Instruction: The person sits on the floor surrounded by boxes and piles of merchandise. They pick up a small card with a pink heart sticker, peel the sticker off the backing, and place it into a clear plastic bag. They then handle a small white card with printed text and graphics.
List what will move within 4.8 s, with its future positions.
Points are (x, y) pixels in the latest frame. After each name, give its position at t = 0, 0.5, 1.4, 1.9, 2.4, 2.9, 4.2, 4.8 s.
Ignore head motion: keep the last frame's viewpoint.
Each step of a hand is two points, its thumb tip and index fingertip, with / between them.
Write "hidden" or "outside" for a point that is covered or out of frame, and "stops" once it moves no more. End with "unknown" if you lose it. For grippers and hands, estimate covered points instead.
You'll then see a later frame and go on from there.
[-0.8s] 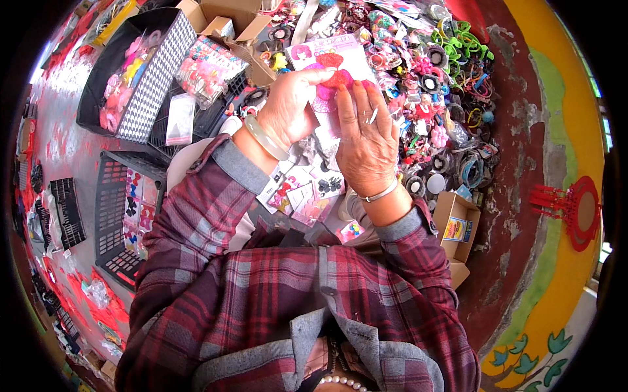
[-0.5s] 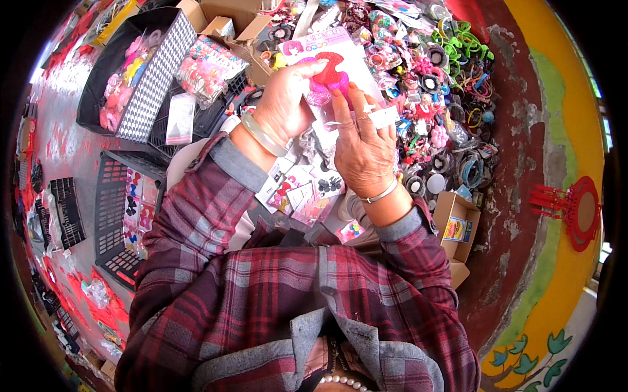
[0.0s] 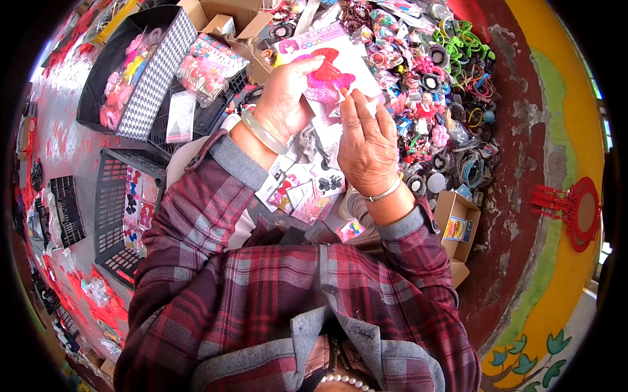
clear plastic packet with card of red and pink glitter bows: (330, 75) (331, 75) (339, 76) (343, 79) (344, 77) (344, 79) (348, 78) (343, 74)
left hand: (318, 58)/(337, 54) (321, 57)/(339, 53) (333, 65)/(347, 60) (343, 77)/(353, 64) (335, 71)/(347, 66) (339, 75)/(353, 68) (332, 70)/(348, 67) (323, 63)/(342, 60)
right hand: (349, 127)/(344, 99) (357, 125)/(347, 91) (354, 129)/(351, 92) (359, 132)/(356, 88) (352, 130)/(349, 91) (354, 121)/(356, 85) (352, 126)/(360, 87) (347, 132)/(340, 100)

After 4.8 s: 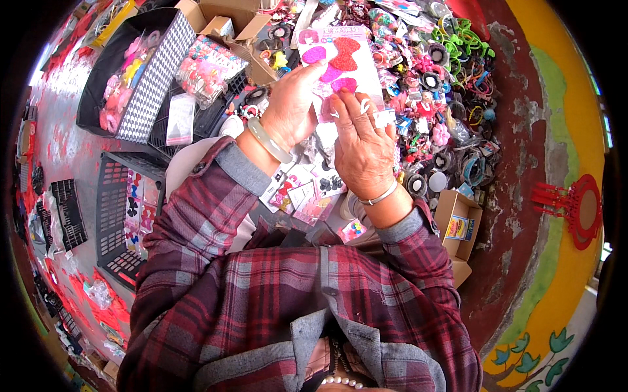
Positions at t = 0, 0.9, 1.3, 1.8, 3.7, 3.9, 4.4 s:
clear plastic packet with card of red and pink glitter bows: (341, 73) (339, 75) (341, 79) (348, 84) (354, 80) stops
left hand: (321, 63)/(340, 60) (325, 62)/(340, 59) (327, 70)/(341, 66) (339, 77)/(352, 73) (335, 76)/(352, 74) (332, 71)/(348, 70) (344, 97)/(350, 86)
right hand: (347, 133)/(339, 100) (374, 122)/(354, 88) (368, 123)/(355, 84) (368, 126)/(359, 85) (358, 123)/(353, 91) (360, 125)/(350, 98) (358, 122)/(350, 92)

